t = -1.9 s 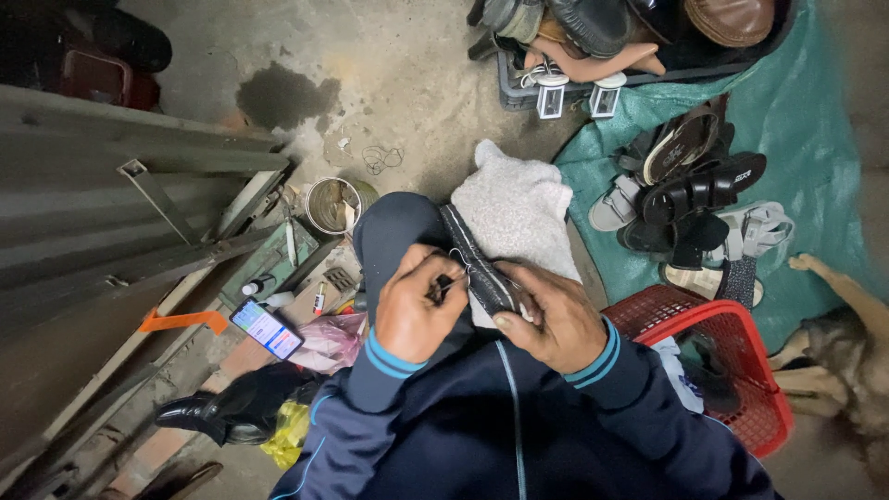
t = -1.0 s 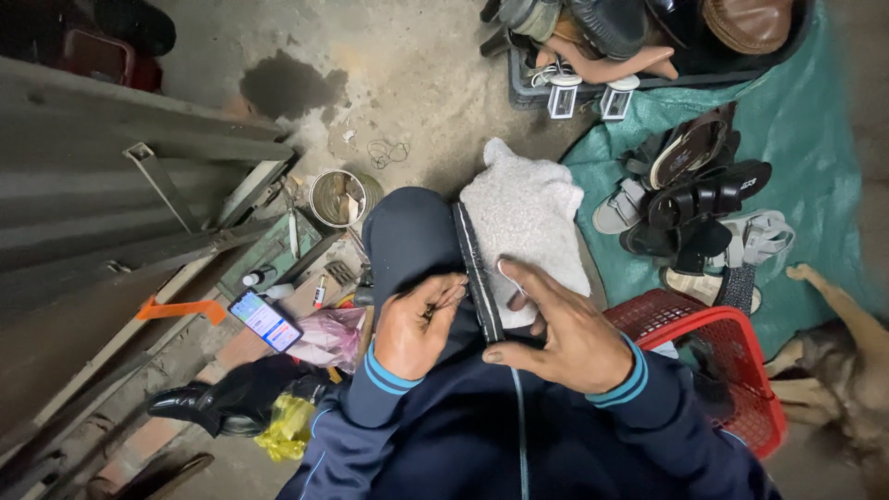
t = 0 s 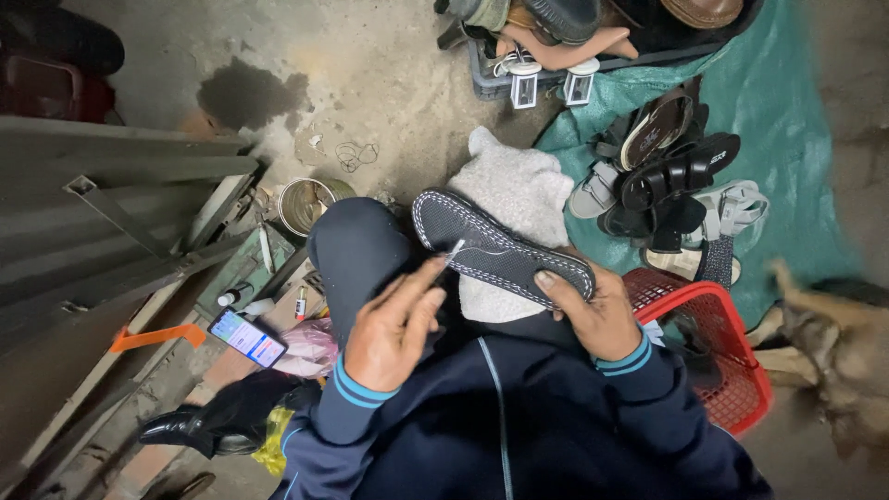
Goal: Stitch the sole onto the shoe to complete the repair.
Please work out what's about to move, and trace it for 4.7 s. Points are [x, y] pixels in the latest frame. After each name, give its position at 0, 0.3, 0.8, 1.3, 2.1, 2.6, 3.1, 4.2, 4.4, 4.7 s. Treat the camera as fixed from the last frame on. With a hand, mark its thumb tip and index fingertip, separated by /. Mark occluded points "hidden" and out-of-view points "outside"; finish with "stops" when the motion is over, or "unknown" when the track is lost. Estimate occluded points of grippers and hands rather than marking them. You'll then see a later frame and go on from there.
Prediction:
black shoe sole with white stitching: [500, 253] [501, 249] [503, 250] [497, 254] [438, 265] [434, 269] [438, 269] [434, 277] [437, 277] [450, 272]
stitching awl: [444, 262] [480, 272] [488, 275] [472, 279] [412, 276] [417, 271] [421, 274] [363, 318] [395, 301] [416, 338]
white thread: [479, 251] [479, 251] [479, 251] [479, 251] [451, 274] [447, 274] [451, 267] [412, 276] [420, 280] [442, 297]
left hand: [438, 294]/[449, 261] [470, 292]/[489, 264] [476, 298]/[497, 276] [459, 301]/[483, 276] [404, 281]/[424, 269] [415, 273]/[424, 272] [426, 273]/[421, 275] [400, 303]/[386, 292] [415, 295]/[407, 285] [441, 331]/[442, 327]
right hand: [540, 275]/[538, 284] [535, 275]/[538, 289] [538, 275]/[538, 282] [519, 291]/[525, 267] [445, 328]/[457, 279] [465, 283]/[458, 281] [457, 270]/[452, 268] [452, 375]/[451, 316] [431, 357]/[445, 275] [452, 318]/[460, 266]

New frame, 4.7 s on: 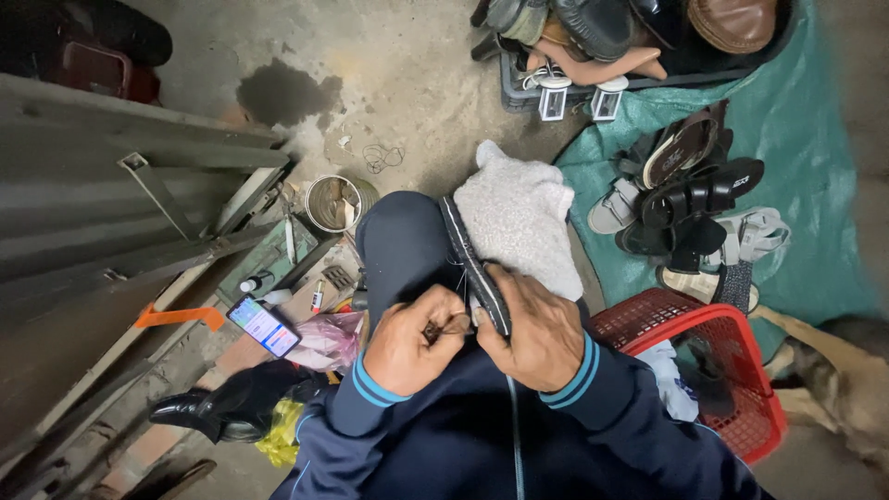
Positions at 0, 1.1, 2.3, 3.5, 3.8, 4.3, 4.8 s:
black shoe sole with white stitching: [474, 265] [470, 277] [508, 259] [515, 248] [514, 248] [493, 251] [454, 261]
stitching awl: [435, 329] [426, 326] [472, 291] [503, 267] [501, 268] [480, 261] [434, 261]
white thread: [464, 289] [515, 270] [499, 261] hidden hidden hidden [489, 251]
left hand: [459, 324]/[460, 320] [456, 319]/[459, 316] [467, 303]/[476, 290] [487, 289]/[504, 274] [484, 290]/[506, 275] [458, 277]/[483, 271] [421, 268]/[440, 260]
right hand: [472, 310]/[482, 261] [591, 251]/[588, 273] [547, 276]/[553, 290] [558, 278]/[551, 265] [553, 279]/[552, 267] [492, 304]/[519, 291] [564, 229]/[574, 220]

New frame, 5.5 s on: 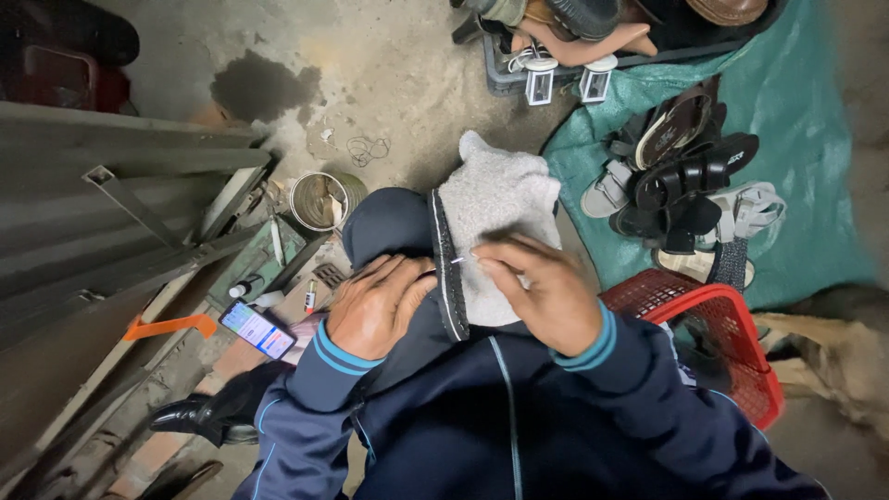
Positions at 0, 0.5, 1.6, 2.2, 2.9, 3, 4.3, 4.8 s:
black shoe sole with white stitching: [447, 264] [450, 266] [458, 253] [469, 257] [471, 259] [470, 257] [561, 284] [554, 269]
stitching awl: [431, 269] [353, 293] [425, 309] [437, 286] [429, 311] [430, 311] [394, 337] [439, 304]
white thread: [464, 257] [415, 273] [462, 289] [454, 251] [465, 276] [469, 280] [520, 274] [520, 274]
left hand: [436, 275]/[434, 266] [391, 297]/[341, 315] [463, 298]/[466, 294] [455, 264]/[456, 266] [462, 289]/[466, 285] [460, 292]/[464, 288] [403, 352]/[405, 338] [431, 337]/[437, 309]
right hand: [486, 259]/[472, 251] [490, 289]/[482, 249] [466, 304]/[474, 249] [497, 284]/[496, 274] [578, 278]/[574, 297] [502, 323]/[501, 247] [612, 313]/[601, 322] [604, 299]/[596, 307]

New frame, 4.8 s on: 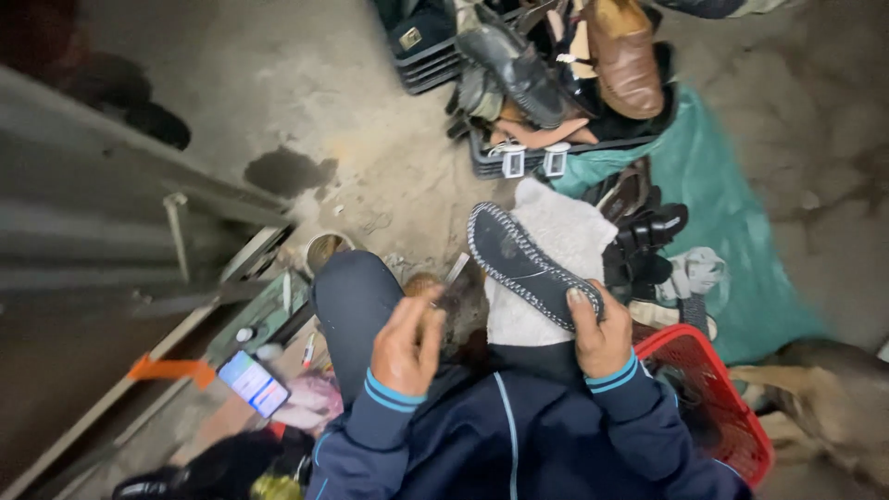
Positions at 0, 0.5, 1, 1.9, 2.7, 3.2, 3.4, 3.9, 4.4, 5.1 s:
black shoe sole with white stitching: [533, 269] [529, 277] [489, 264] [501, 254] [482, 266] [464, 272] stops
stitching awl: [444, 285] [538, 291] [493, 267] [503, 257] [469, 276] [453, 272] [445, 273] [449, 268] [390, 290] [412, 310]
white thread: [507, 277] [507, 277] [507, 277] [507, 277] [491, 270] [480, 266] [495, 266] [477, 269] [429, 282] [449, 275]
left hand: [438, 314]/[443, 289] [519, 311]/[535, 287] [475, 294]/[486, 273] [485, 280]/[499, 256] [438, 300]/[464, 275] [434, 289]/[450, 270] [437, 283]/[449, 276] [453, 267]/[452, 271] [422, 301]/[373, 309] [443, 300]/[434, 292]
right hand: [575, 291]/[571, 303] [556, 308]/[562, 304] [522, 277]/[521, 269] [531, 268]/[529, 261] [496, 287]/[514, 282] [478, 295]/[493, 272] [540, 241]/[552, 228] [499, 279]/[491, 272] [492, 281]/[485, 242] [485, 301]/[495, 272]

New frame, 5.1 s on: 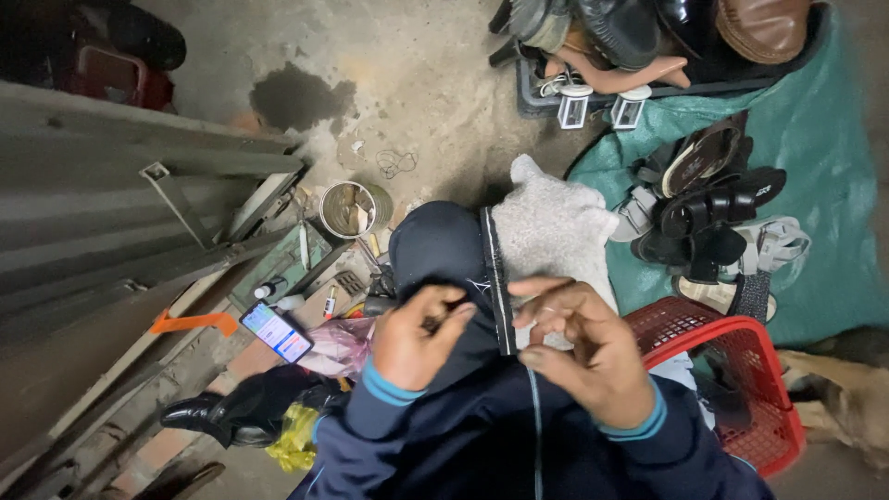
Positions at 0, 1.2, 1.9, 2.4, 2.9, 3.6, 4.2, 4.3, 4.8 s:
black shoe sole with white stitching: [496, 281] [515, 275] [517, 275] [532, 275] [545, 264] stops
stitching awl: [433, 321] [469, 314] [468, 331] [488, 290] [552, 296] [559, 292] [545, 292] stops
white thread: [479, 286] [505, 288] [518, 315] [546, 280] stops
left hand: [470, 312]/[460, 300] [493, 309]/[497, 305] [503, 320]/[505, 324] [483, 314]/[491, 292] [524, 331]/[546, 299] [535, 323]/[558, 295] [521, 322]/[548, 293] stops
right hand: [522, 353]/[539, 320] [529, 339]/[550, 321] [537, 343]/[542, 299] [580, 304]/[584, 298] [591, 298]/[588, 286] [588, 301]/[588, 282] [585, 299]/[588, 298] [586, 299]/[585, 286] [584, 301]/[588, 294]

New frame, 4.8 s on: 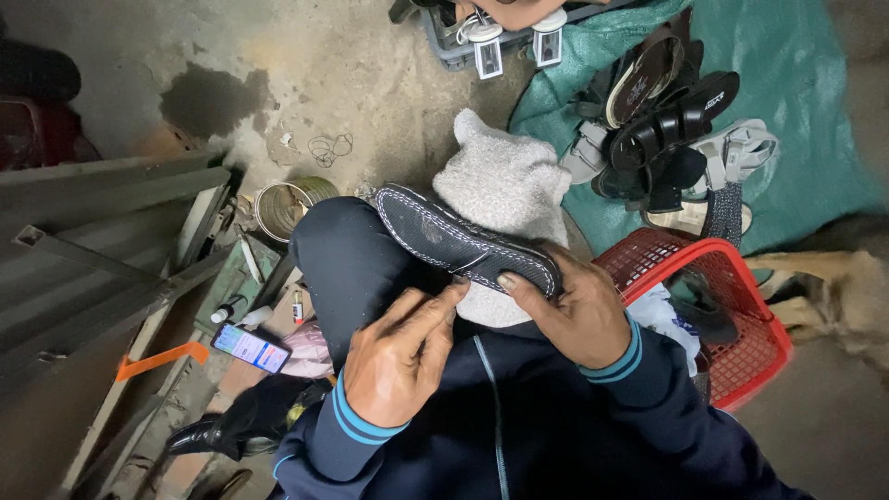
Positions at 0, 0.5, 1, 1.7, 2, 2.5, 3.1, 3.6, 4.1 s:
black shoe sole with white stitching: [469, 246] [466, 251] [463, 252] [453, 258] [426, 267] [411, 281] [405, 284] [392, 290] [392, 290]
stitching awl: [460, 281] [451, 285] [450, 285] [445, 278] [414, 287] [392, 296] [390, 302] [313, 334] [348, 338]
white thread: [472, 262] [472, 262] [472, 262] [472, 262] [462, 268] [444, 279] [424, 286] [365, 308] [388, 301]
left hand: [441, 318]/[464, 282] [427, 322]/[453, 289] [427, 324]/[453, 290] [422, 309]/[447, 287] [400, 307]/[428, 285] [380, 304]/[403, 293] [398, 309]/[398, 300] [346, 340]/[305, 358] [382, 322]/[359, 344]
right hand: [506, 280]/[514, 269] [496, 283]/[506, 273] [495, 282]/[505, 272] [464, 295]/[491, 282] [419, 319]/[454, 292] [490, 265]/[498, 243] [436, 290]/[416, 280] [481, 322]/[473, 275] [412, 372]/[411, 359]

